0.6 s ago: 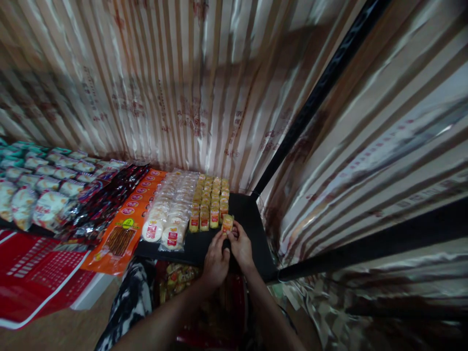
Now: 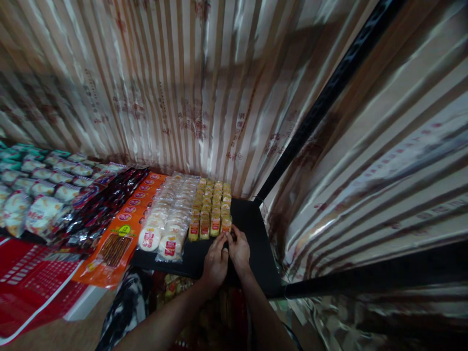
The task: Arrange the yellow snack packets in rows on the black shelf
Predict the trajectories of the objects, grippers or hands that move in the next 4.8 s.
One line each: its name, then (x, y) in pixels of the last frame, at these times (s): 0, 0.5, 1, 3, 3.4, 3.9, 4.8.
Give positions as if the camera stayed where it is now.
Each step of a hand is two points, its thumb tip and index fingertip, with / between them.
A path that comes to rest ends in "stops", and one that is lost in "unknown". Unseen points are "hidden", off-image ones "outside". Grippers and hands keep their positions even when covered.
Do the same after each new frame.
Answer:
right hand: (229, 232)/(230, 226) (232, 235)/(229, 227) (236, 208)/(231, 204) (250, 208)/(246, 203) unknown

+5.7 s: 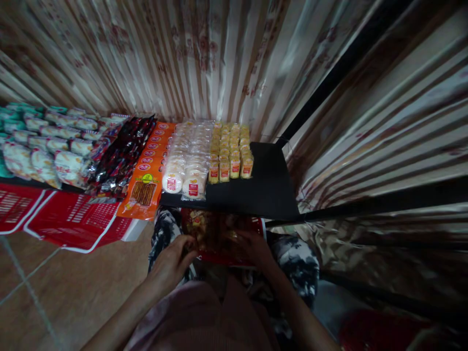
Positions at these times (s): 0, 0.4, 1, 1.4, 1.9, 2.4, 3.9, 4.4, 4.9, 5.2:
yellow snack packet with red label: hidden (236, 245) (248, 233) (253, 208) (240, 178) (238, 175) stops
left hand: (192, 249)/(194, 251) (223, 251)/(217, 226) (239, 241)/(239, 233) (238, 224)/(243, 222) (236, 195)/(244, 196) (235, 192)/(242, 193) (216, 247)/(218, 254) unknown
right hand: (240, 237)/(234, 233) (250, 247)/(243, 241) (248, 242)/(244, 236) (256, 212)/(256, 204) (244, 179)/(244, 174) (246, 182)/(244, 176) unknown

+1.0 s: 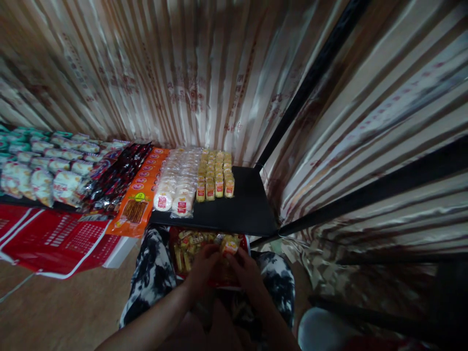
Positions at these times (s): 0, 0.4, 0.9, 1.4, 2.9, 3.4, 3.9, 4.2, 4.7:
yellow snack packet with red label: (230, 247) (233, 223) (223, 197) stops
left hand: (221, 254)/(221, 247) (220, 238)/(224, 236) (219, 211)/(225, 212) (218, 209)/(224, 210) (200, 262)/(202, 269) unknown
right hand: (228, 254)/(225, 250) (235, 226)/(236, 220) (226, 197)/(226, 193) (227, 199)/(226, 195) unknown

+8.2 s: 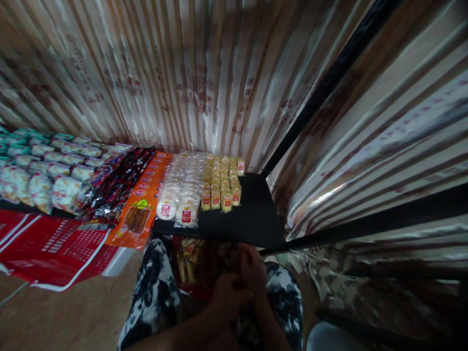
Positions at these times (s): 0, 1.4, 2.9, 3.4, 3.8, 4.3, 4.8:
yellow snack packet with red label: hidden hidden (259, 213) (264, 185) (255, 177) (247, 169) (244, 169)
left hand: (249, 294)/(249, 293) (221, 256)/(222, 248) unknown
right hand: (245, 250)/(240, 246) (228, 254)/(222, 249) (261, 220)/(261, 216) (265, 190)/(266, 190) unknown

